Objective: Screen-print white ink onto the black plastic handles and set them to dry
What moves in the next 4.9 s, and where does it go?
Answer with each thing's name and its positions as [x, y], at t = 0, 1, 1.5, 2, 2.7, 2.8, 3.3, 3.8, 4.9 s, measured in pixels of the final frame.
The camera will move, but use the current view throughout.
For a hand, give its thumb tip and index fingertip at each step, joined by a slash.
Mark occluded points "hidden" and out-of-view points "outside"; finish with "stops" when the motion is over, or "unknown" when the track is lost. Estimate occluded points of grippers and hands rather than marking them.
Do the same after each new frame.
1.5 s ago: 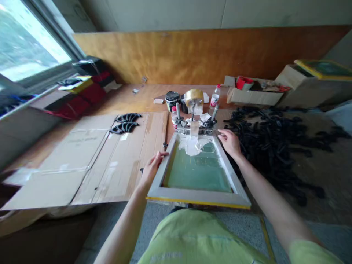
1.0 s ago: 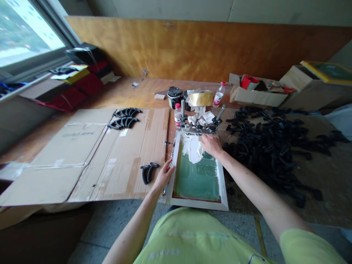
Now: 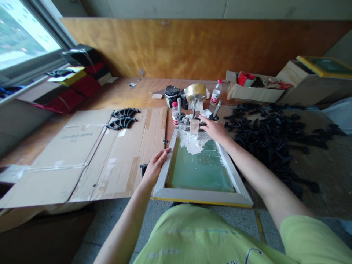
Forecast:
aluminium screen-printing frame with green mesh: [198, 166] [212, 133] stops
white wiping tissue: [206, 114] [206, 114] [210, 111] [224, 114] [193, 162] [181, 168] [174, 174] [185, 176] [230, 120]
curved black plastic handle: hidden [178, 171] hidden hidden [171, 176] [171, 176] [168, 176] [170, 176] hidden
left hand: [168, 154]/[170, 150] [179, 171]/[177, 173] unknown
right hand: [203, 127]/[202, 118] [222, 145]/[218, 144] [214, 115]/[214, 115] [224, 115]/[225, 117] [198, 168]/[194, 162] [185, 172]/[178, 170] [178, 182]/[169, 178] [189, 174]/[183, 173] [232, 119]/[231, 116]

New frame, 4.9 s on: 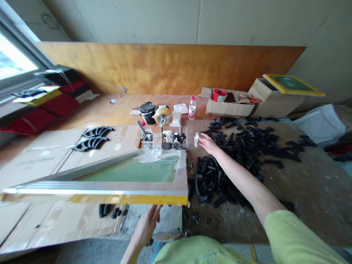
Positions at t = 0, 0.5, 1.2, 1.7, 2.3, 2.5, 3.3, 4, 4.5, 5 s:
aluminium screen-printing frame with green mesh: [132, 173] [132, 173] [132, 173] [129, 189] [142, 205] [144, 202] [138, 208] [128, 175] stops
small wooden squeegee: [157, 141] [157, 141] [157, 141] [157, 141] [163, 158] [157, 170] [151, 157] [149, 149] stops
curved black plastic handle: hidden hidden [156, 178] hidden hidden hidden hidden [129, 199] hidden hidden
left hand: [159, 206]/[162, 203] [196, 184]/[195, 180] [128, 195]/[135, 190] [76, 177]/[108, 171] [126, 198]/[131, 187] [127, 198]/[131, 187] [111, 198]/[122, 186] [132, 202]/[142, 205] unknown
right hand: [200, 137]/[200, 134] [208, 145]/[206, 143] [162, 181]/[157, 179] [190, 162]/[188, 157] [162, 162]/[164, 160] [161, 172]/[160, 172] [156, 161]/[153, 148] [139, 211]/[140, 208] [193, 185]/[198, 181] [217, 170]/[216, 166]

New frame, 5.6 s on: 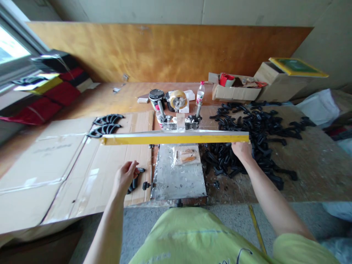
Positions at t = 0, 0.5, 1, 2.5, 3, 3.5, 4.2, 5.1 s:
aluminium screen-printing frame with green mesh: [177, 136] [180, 136] [182, 168] [179, 139] [176, 137] [176, 137] [180, 162] [182, 168]
small wooden squeegee: [180, 122] [180, 122] [180, 122] [180, 122] [180, 122] [180, 122] [180, 122] [177, 157]
curved black plastic handle: hidden [183, 154] hidden [184, 154] [142, 184] [130, 188] [115, 194] [115, 194]
left hand: [138, 161]/[139, 165] [129, 133]/[140, 133] [144, 164]/[153, 162] [133, 139]/[145, 136] [142, 181]/[146, 184] unknown
right hand: [230, 141]/[230, 138] [188, 154]/[190, 146] [205, 141]/[205, 139] [198, 141]/[199, 140] [192, 161]/[190, 160] [222, 143]/[221, 140] unknown

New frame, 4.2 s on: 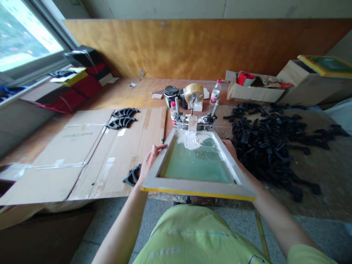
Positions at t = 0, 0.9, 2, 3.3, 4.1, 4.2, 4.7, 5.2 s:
aluminium screen-printing frame with green mesh: [195, 160] [192, 166] [208, 118] stops
small wooden squeegee: [193, 124] [191, 155] [191, 117] stops
curved black plastic handle: hidden hidden [170, 167] [118, 191] [118, 187] [115, 186] [115, 185] [116, 182]
curved black plastic handle: [148, 169] [148, 169] [148, 169] [148, 169] [143, 170] [143, 170] [143, 170] [141, 166]
left hand: [157, 147]/[166, 147] [169, 164]/[169, 159] [169, 169]/[174, 173] [124, 192]/[122, 194] [128, 188]/[122, 188] [129, 187]/[125, 185] [130, 180]/[130, 179] [137, 177]/[132, 178]

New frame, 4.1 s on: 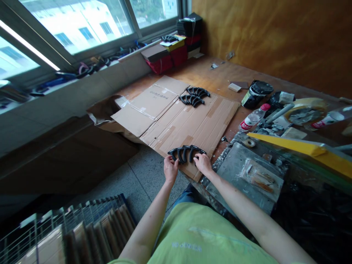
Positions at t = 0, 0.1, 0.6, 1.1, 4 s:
aluminium screen-printing frame with green mesh: [311, 150] [311, 150] [311, 150] [311, 150] [268, 206]
clear plastic bottle with red cap: [330, 119] [330, 119] [330, 119] [330, 119] outside
left hand: [178, 159]/[173, 156] [180, 160]/[177, 156] [183, 156]/[181, 153] [188, 156]/[183, 153] [253, 178]/[260, 171]
right hand: [194, 158]/[195, 156] [195, 157]/[195, 155] [194, 157]/[194, 155] [191, 156]/[193, 152] outside

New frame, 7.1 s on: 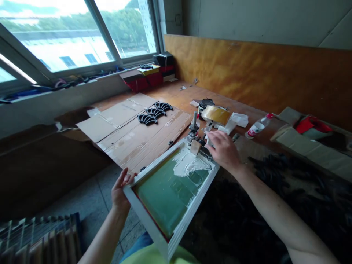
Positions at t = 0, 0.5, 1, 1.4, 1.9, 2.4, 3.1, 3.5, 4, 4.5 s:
aluminium screen-printing frame with green mesh: [171, 189] [164, 191] [159, 186] [159, 184] [158, 185] [161, 186] stops
small wooden squeegee: [195, 147] [193, 150] [184, 146] [190, 152] [193, 166] [192, 170] [200, 166] [208, 170] [198, 160] [199, 163]
right hand: [210, 146]/[207, 135] [193, 153]/[190, 147] [185, 147]/[181, 147] [191, 154]/[189, 152] [192, 169]/[193, 169] [192, 175]/[191, 174] [201, 170]/[197, 167] [213, 174]/[206, 169] [201, 164]/[196, 161] [199, 167]/[198, 165]

